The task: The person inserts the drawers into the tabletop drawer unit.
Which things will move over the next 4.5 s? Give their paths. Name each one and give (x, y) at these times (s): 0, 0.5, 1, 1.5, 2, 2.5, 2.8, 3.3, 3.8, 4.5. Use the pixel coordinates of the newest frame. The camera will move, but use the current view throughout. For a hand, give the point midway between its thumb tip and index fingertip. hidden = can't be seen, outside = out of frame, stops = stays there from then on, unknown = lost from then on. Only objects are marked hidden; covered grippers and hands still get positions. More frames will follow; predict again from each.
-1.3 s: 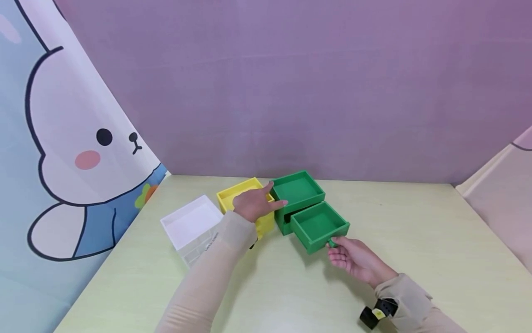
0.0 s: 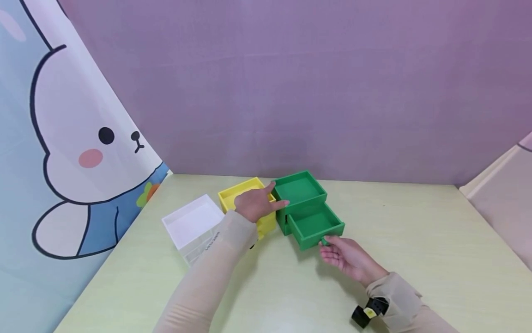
green plastic drawer with knob: (315, 225) (314, 224) (313, 222) (310, 219) (310, 219) (310, 218) (308, 218) (307, 218) (306, 217) hidden
right hand: (321, 242) (320, 241) (317, 238) (312, 232) (316, 232) (318, 230) (316, 227) (313, 223) (312, 220) unknown

